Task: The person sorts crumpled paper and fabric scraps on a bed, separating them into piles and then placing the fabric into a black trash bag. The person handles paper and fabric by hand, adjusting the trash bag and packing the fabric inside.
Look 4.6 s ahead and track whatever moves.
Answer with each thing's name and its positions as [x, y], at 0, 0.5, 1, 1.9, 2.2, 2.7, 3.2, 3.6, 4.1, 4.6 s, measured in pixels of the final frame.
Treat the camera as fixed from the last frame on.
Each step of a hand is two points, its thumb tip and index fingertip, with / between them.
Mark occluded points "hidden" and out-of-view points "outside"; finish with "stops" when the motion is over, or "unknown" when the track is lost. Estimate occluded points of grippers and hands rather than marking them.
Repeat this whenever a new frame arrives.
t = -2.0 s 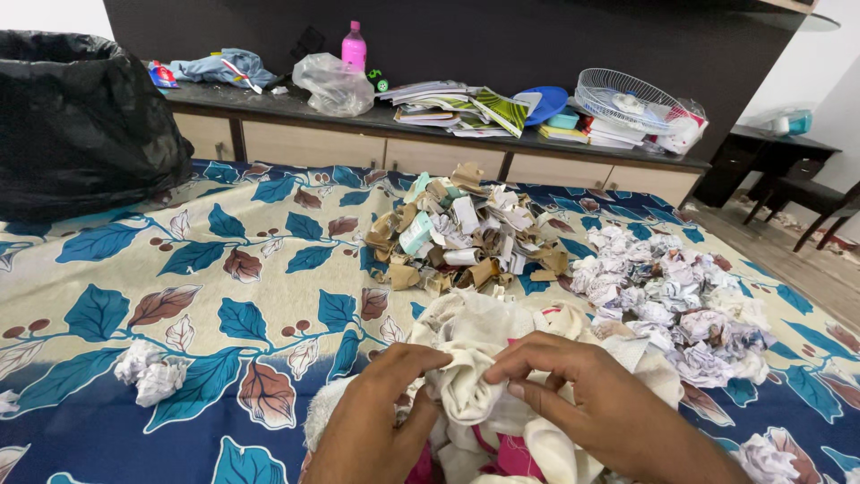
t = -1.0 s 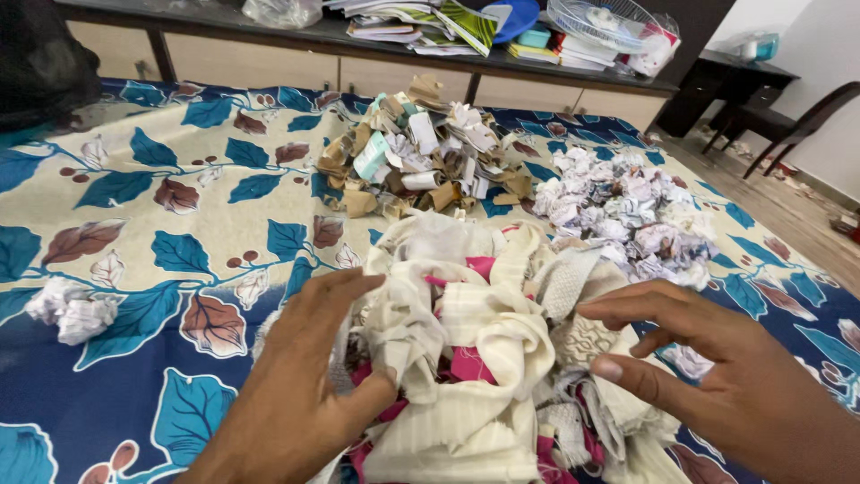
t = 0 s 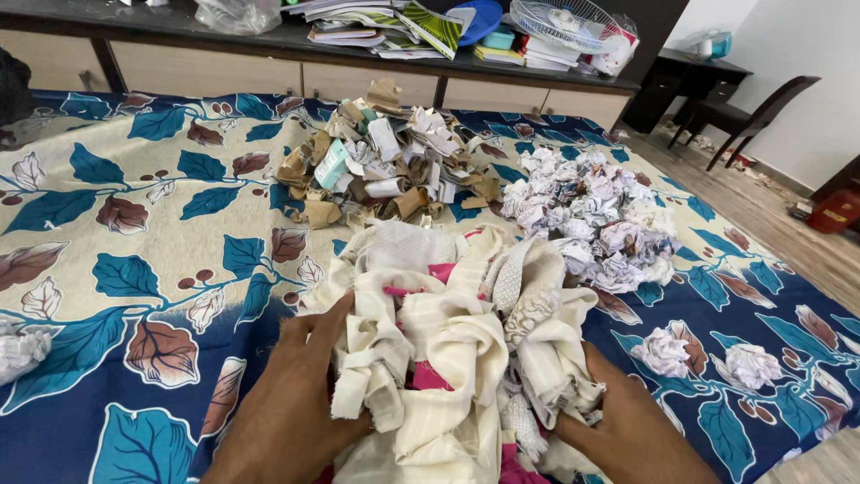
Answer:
bundle of cream and pink fabric scraps: [450, 360] [442, 346] [441, 342] [439, 333] [436, 330] [475, 279] stops
crumpled white paper ball: [3, 347] [3, 347] [3, 347] [3, 347] [3, 347] [3, 347] outside outside outside outside
crumpled white paper ball: [23, 352] [23, 352] [23, 352] [23, 352] [23, 352] [23, 352] [23, 352] [31, 324] [26, 323] [84, 228]
left hand: [376, 421]/[349, 285] [392, 392]/[367, 277] [375, 426]/[350, 301] [364, 404]/[324, 271] [342, 413]/[312, 270] [156, 309]/[148, 276] [9, 334]/outside [24, 326]/[2, 304] [14, 329]/outside [8, 229]/[25, 224]
right hand: [544, 415]/[547, 338] [512, 391]/[517, 331] [580, 389]/[585, 334] [403, 293]/[402, 255] [409, 287]/[414, 258] [226, 267]/[230, 247] [24, 334]/[22, 279] [23, 364]/[25, 276] [37, 337]/[13, 262] [86, 239]/[90, 201]

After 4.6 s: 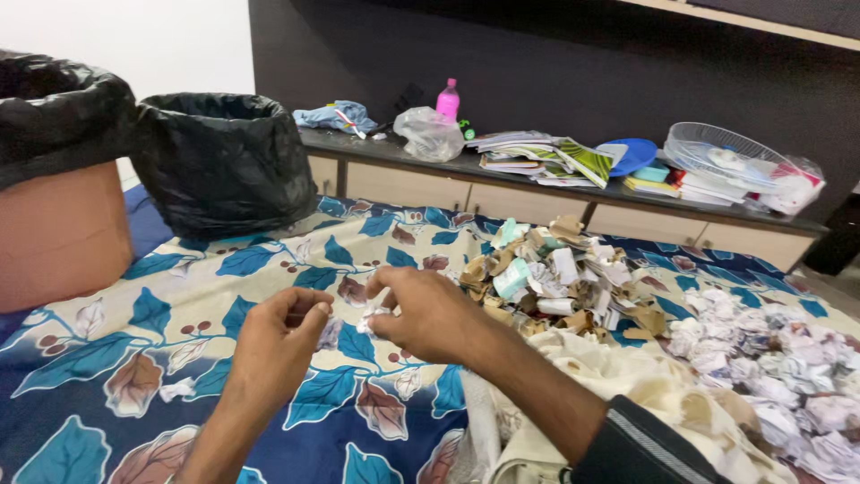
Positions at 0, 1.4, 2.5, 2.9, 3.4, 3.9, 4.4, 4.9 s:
crumpled white paper ball: [298, 320] [757, 311] [741, 308] hidden hidden hidden hidden hidden
crumpled white paper ball: [375, 316] outside hidden hidden hidden hidden hidden hidden
small white paper scrap: [177, 390] [177, 390] [177, 390] [177, 390] [177, 390] [177, 390] [190, 391] [385, 281]
left hand: [323, 306]/[327, 302] [757, 324]/[749, 304] [738, 338]/[737, 321] [660, 292]/[649, 287] [385, 281]/[388, 263] [186, 401]/[193, 363] [219, 394]/[217, 386] [397, 286]/[392, 295]
right hand: [377, 324]/[375, 295] [852, 312]/outside [835, 306]/[834, 293] [682, 267]/[672, 255] [436, 293]/[425, 277] [283, 375]/[271, 352] [279, 381]/[272, 361] [386, 312]/[387, 285]

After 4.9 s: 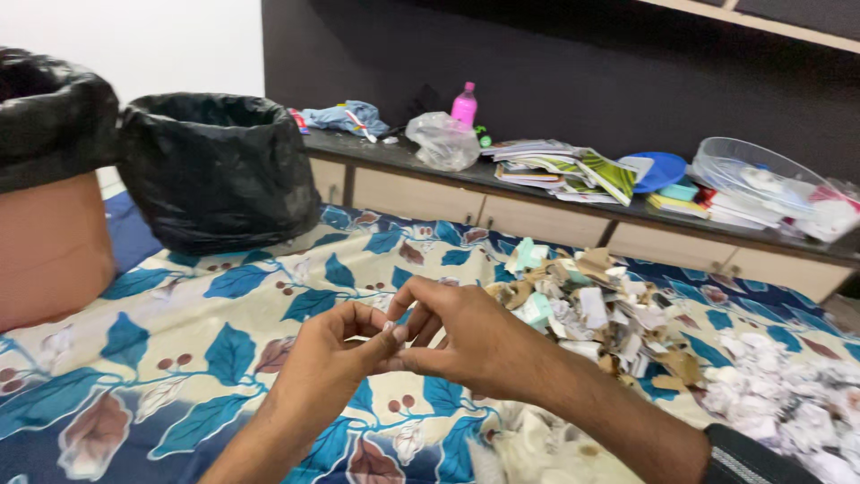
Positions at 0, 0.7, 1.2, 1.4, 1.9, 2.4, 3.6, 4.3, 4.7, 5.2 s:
small white paper scrap: [392, 331] [720, 334] [836, 378] hidden hidden hidden hidden hidden hidden hidden
crumpled white paper ball: hidden hidden hidden hidden hidden outside outside hidden hidden [785, 342]
left hand: [405, 323]/[398, 330] [597, 366]/[591, 371] [574, 387]/[569, 391] [564, 396]/[559, 393] [572, 403]/[564, 401] [585, 407]/[576, 401] outside outside outside [810, 400]/[797, 350]
right hand: [391, 361]/[394, 324] [735, 342]/[722, 331] [849, 384]/[839, 375] [838, 391]/[829, 384] [820, 386]/[819, 378] [806, 391]/[803, 381] outside outside outside outside

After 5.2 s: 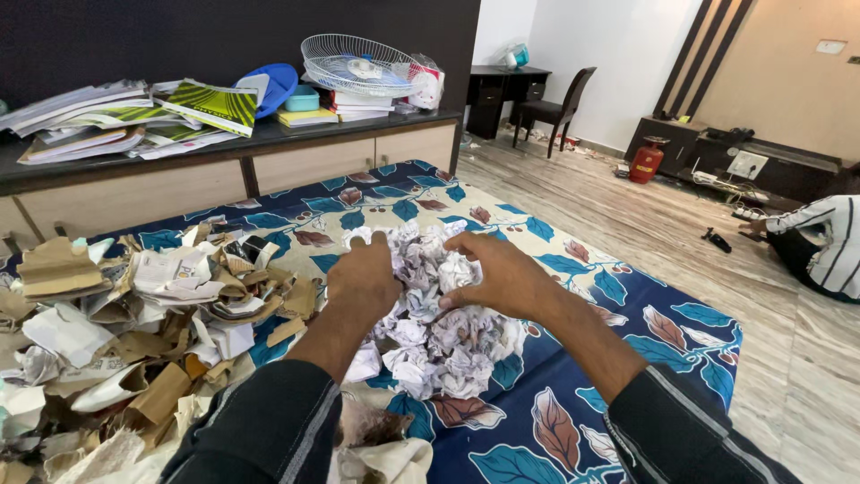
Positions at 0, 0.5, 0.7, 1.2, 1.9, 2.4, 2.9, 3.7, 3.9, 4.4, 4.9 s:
bundle of cream and pink fabric scraps: [269, 450] [269, 450] [269, 450] [269, 450] [269, 450] [269, 450] outside outside outside [243, 478] [239, 463]
heap of torn cardboard scraps: [141, 323] [141, 323] [141, 323] [141, 323] [141, 323] [141, 323] [141, 323] [141, 323] [141, 323] [141, 323] [123, 336]
left hand: [394, 284]/[375, 241] [385, 309]/[358, 259] [380, 318]/[350, 268] [383, 267]/[336, 269] [339, 252]/[320, 246] [169, 395]/[146, 383] outside outside outside outside outside/[22, 456]
right hand: [442, 307]/[448, 247] [441, 326]/[448, 248] [439, 326]/[450, 248] [436, 322]/[448, 245] [350, 323]/[371, 225] [202, 440]/[233, 347] [201, 468]/[223, 441] [152, 465]/[200, 458] [151, 455]/[188, 459] [176, 434]/[196, 438] [178, 389]/[182, 381]

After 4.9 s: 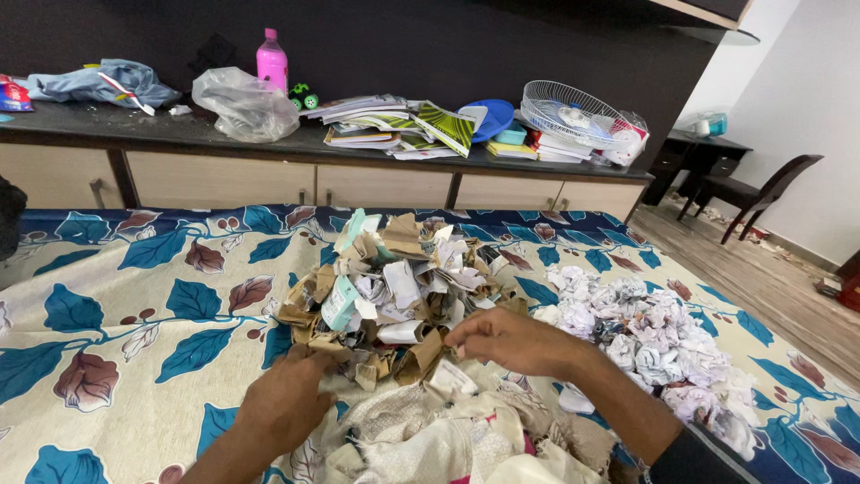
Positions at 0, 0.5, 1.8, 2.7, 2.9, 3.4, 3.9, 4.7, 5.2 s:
heap of torn cardboard scraps: [399, 296] [402, 293] [400, 288] [397, 290] [400, 272] stops
left hand: [332, 400]/[337, 358] [389, 390]/[361, 366] [372, 348]/[369, 329] [351, 374]/[349, 336] [342, 367]/[336, 337] [109, 388]/[76, 355] outside outside outside
right hand: [461, 353]/[449, 347] [455, 384]/[454, 353] [441, 324]/[434, 308] [457, 331]/[451, 325] [449, 326]/[441, 317] [274, 347]/[273, 329] outside outside outside

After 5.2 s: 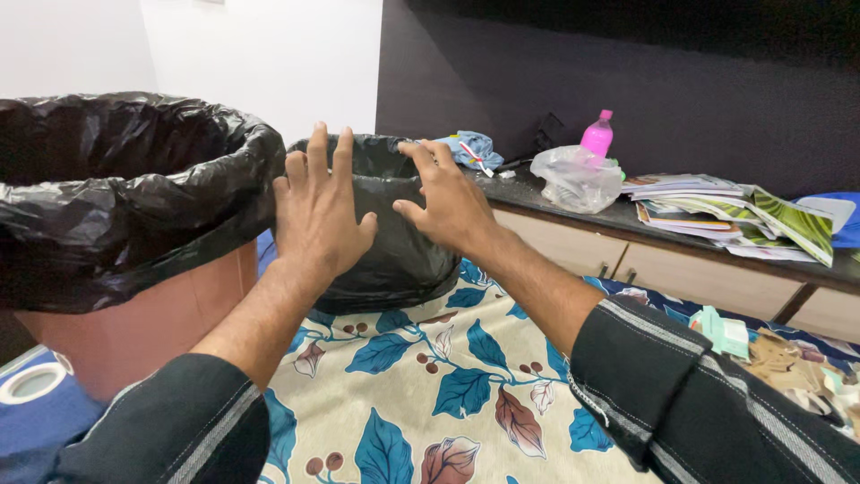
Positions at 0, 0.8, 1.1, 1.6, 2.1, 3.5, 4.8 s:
small bin covered with a black trash bag: [379, 226] [376, 217] [386, 227] [446, 330] outside outside outside
left hand: [368, 223]/[339, 132] [353, 205]/[348, 183] [361, 210]/[359, 188] [436, 306]/[431, 279] outside/[509, 424] outside outside
right hand: [396, 208]/[403, 145] [396, 207]/[399, 188] [413, 214]/[417, 191] [502, 317]/[508, 286] outside/[615, 453] outside outside

